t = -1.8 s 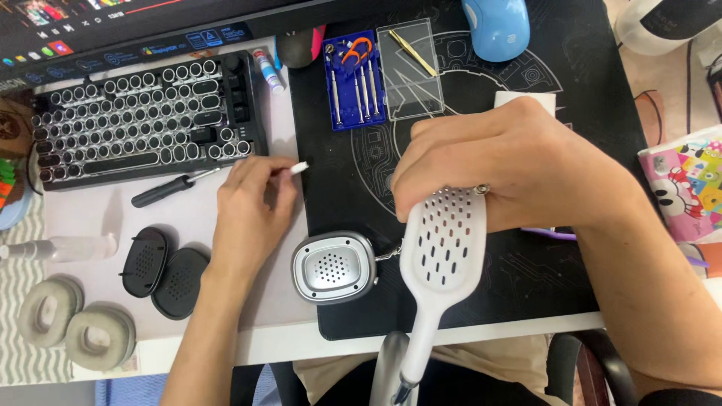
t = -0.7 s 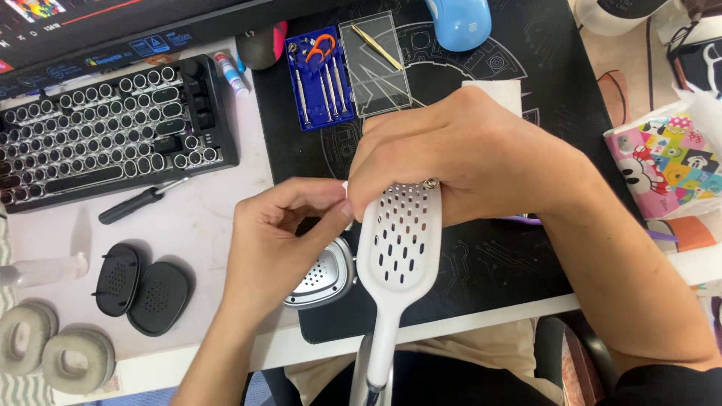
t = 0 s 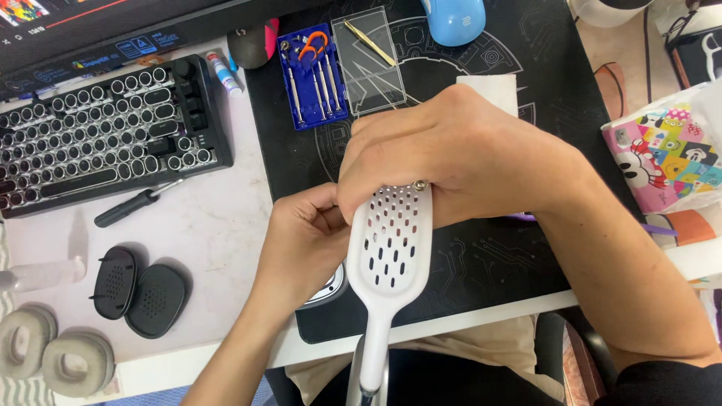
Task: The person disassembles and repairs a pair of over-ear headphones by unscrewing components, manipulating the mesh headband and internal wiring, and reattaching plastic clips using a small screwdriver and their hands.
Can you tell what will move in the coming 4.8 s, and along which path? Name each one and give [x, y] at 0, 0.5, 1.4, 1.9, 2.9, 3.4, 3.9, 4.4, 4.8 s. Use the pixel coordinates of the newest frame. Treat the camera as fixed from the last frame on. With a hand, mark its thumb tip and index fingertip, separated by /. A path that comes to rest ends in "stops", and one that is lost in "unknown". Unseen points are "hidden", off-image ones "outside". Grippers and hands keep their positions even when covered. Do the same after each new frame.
headphones with white perforated headband: [390, 242] [394, 245] [394, 243] [397, 242] [452, 219] [453, 218] [447, 220] [447, 217] [431, 222]
small metal precision screwdriver: [419, 185] [423, 187] [426, 183] [430, 180] [458, 154] [464, 145] [459, 145] [460, 140] [440, 141]
left hand: [381, 226]/[374, 221] [379, 223]/[368, 231] [386, 228]/[388, 221] [386, 221]/[373, 231] [383, 206]/[391, 212] [387, 208]/[389, 223] [385, 208]/[392, 217] [386, 205]/[392, 212] [377, 197]/[388, 204]
right hand: [355, 215]/[359, 222] [364, 220]/[358, 222] [357, 209]/[358, 216] [359, 203]/[361, 216] [361, 182]/[380, 193] [364, 172]/[382, 189] [364, 175]/[379, 188] [362, 178]/[369, 182] [344, 202]/[343, 152]

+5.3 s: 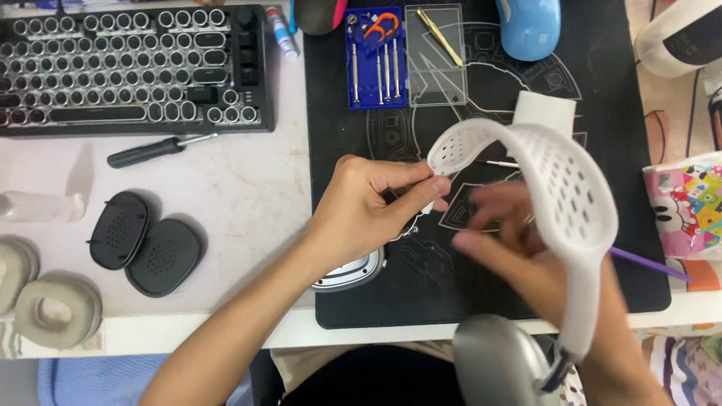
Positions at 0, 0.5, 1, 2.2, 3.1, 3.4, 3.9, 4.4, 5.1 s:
headphones with white perforated headband: [564, 192] [518, 152] [405, 126] [394, 154] [243, 195] [217, 173] [217, 170] [216, 167] [229, 167]
small white plastic clip: [428, 205] [406, 187] [350, 161] hidden [369, 158] [365, 154] stops
silver ear cup with loose metal arm: [347, 266] [347, 266] [346, 266] [386, 265] [388, 251] [382, 243] [368, 236] stops
small metal precision screwdriver: [472, 199] [424, 222] hidden hidden hidden hidden [415, 180] [404, 189] [404, 186]
left hand: [444, 183]/[447, 197] [419, 170]/[423, 152] [355, 140]/[360, 122] [359, 164]/[366, 147] [361, 150]/[364, 126] [347, 145]/[355, 123] [343, 143]/[353, 119] [343, 142]/[355, 118] [351, 140]/[367, 120]
right hand: [457, 240]/[473, 193] [389, 228]/[398, 221] [352, 205]/[354, 202] [382, 214]/[376, 199] [391, 190]/[384, 199] [390, 184]/[383, 193] [384, 177]/[375, 180] [380, 176]/[377, 180] [385, 171]/[385, 184]

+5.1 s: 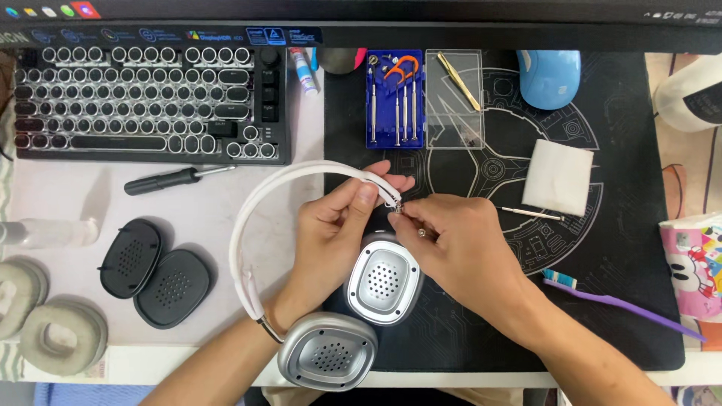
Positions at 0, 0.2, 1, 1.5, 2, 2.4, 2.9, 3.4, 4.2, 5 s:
headphones with white perforated headband: [248, 209] [250, 209] [256, 213] [252, 214] [256, 214] [254, 215] [254, 216] [250, 218] [269, 261] [281, 316]
small white plastic clip: [386, 196] [386, 196] [369, 195] [363, 201] [370, 205] [366, 204] [370, 218] [364, 231] [362, 239] [362, 239]
silver ear cup with loose metal arm: [382, 281] [385, 282] [394, 285] [392, 287] [419, 286] [416, 286] [415, 287] [408, 285] [410, 286] [421, 292]
small metal precision screwdriver: [421, 232] [422, 231] [431, 223] [431, 222] [437, 214] [437, 210] [432, 209] [414, 203] hidden [393, 219]
left hand: [371, 187]/[387, 165] [372, 187]/[389, 165] [384, 195]/[398, 175] [388, 196]/[402, 195] [396, 203]/[404, 190] [390, 197]/[398, 192] [380, 189]/[397, 180] [368, 184]/[392, 174] [280, 181]/[294, 159] [325, 222]/[351, 208]
right hand: [403, 216]/[402, 229] [403, 217]/[404, 232] [402, 220]/[406, 234] [397, 225]/[421, 245] [400, 223]/[415, 239] [398, 231]/[412, 219] [395, 222]/[406, 216] [377, 214]/[387, 190] [375, 208]/[374, 206] [376, 232]/[361, 204]

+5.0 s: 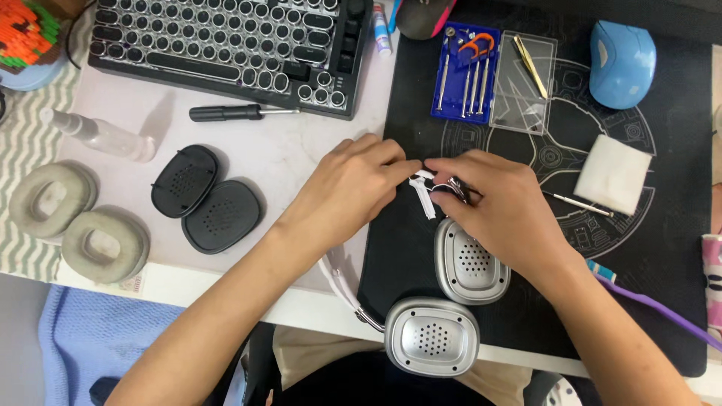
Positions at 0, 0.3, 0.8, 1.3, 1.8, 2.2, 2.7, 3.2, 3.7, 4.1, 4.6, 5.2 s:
headphones with white perforated headband: [329, 262] [329, 262] [327, 262] [325, 263] [319, 251] [320, 257] [320, 257] [320, 256] [317, 256] [315, 250] [316, 250] [323, 250]
left hand: [385, 179]/[415, 169] [406, 174]/[404, 177] [368, 173]/[388, 177] [398, 171]/[390, 179] [382, 186]/[403, 162] [409, 187]/[399, 177] [412, 179]/[393, 181] [408, 178]/[394, 180] [411, 174]/[391, 176] [393, 178]/[405, 169] [399, 175]/[402, 170] [421, 198]/[416, 172]
right hand: [435, 197]/[426, 166] [434, 186]/[429, 157] [442, 179]/[429, 165] [438, 180]/[439, 182] [431, 184]/[441, 188] [427, 184]/[440, 186] [426, 184]/[433, 187] [424, 184]/[441, 185] [428, 180]/[432, 175] [429, 180]/[430, 178] [424, 180]/[431, 187] [428, 176]/[447, 194]

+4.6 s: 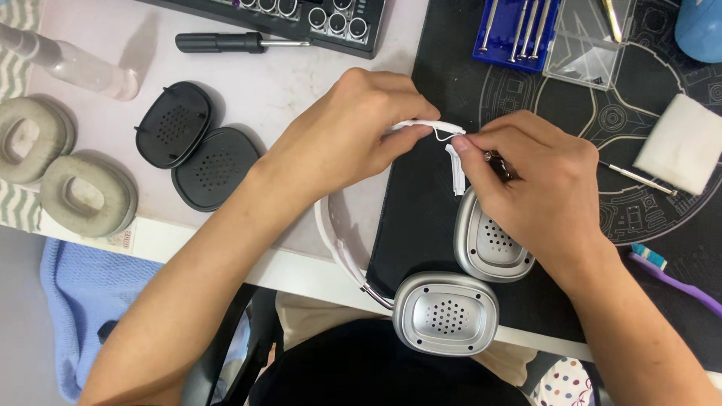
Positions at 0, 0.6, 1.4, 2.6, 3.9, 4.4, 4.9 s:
silver ear cup with loose metal arm: [495, 235] [493, 235] [493, 233] [499, 228] [518, 215] stops
small metal precision screwdriver: [492, 158] [488, 159] [495, 158] [498, 143] [526, 146] [512, 148] [501, 147]
left hand: [428, 130]/[433, 124] [453, 161]/[450, 128] [449, 136]/[449, 131] [428, 126]/[437, 125] [422, 129]/[436, 127] [427, 132]/[439, 130] [429, 139]/[442, 139]
right hand: [458, 138]/[466, 148] [463, 134]/[484, 157] [460, 136]/[483, 148] [465, 143]/[482, 108] [472, 160]/[480, 120] [467, 148]/[472, 142] [459, 150]/[469, 143]

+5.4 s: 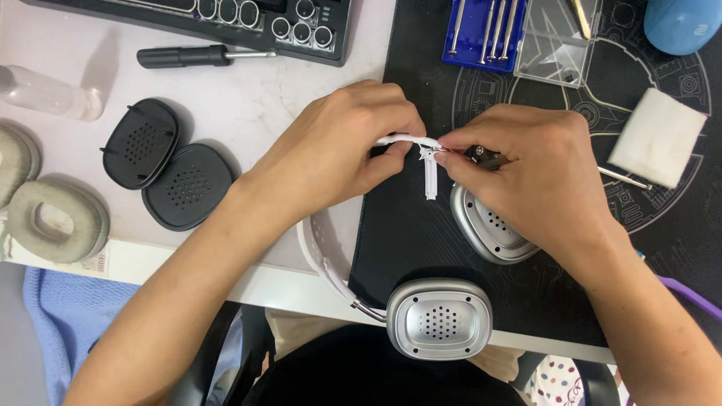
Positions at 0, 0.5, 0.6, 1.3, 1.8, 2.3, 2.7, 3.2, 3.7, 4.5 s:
silver ear cup with loose metal arm: [495, 222] [495, 223] [494, 223] [489, 236] [489, 236] [488, 231] [488, 232] [489, 229] [489, 227] [497, 233]
small metal precision screwdriver: [478, 151] [478, 154] [476, 155] [466, 170] [467, 172] [469, 175] [467, 181] [462, 182] [465, 193] [466, 197]
left hand: [405, 144]/[415, 145] [406, 146]/[406, 143] [406, 145]/[407, 144] [415, 153]/[411, 146] [438, 164]/[425, 146] [426, 150]/[411, 143] [420, 152]/[415, 144] [403, 150]/[404, 148] [418, 151]/[410, 146] [420, 151]/[427, 141]
right hand: [436, 150]/[442, 144] [433, 162]/[443, 142] [433, 161]/[443, 140] [441, 146]/[445, 147] [442, 149]/[449, 147] [444, 147]/[435, 134] [446, 146]/[433, 149] [469, 145]/[427, 150] [466, 149]/[420, 149] [451, 151]/[424, 148]

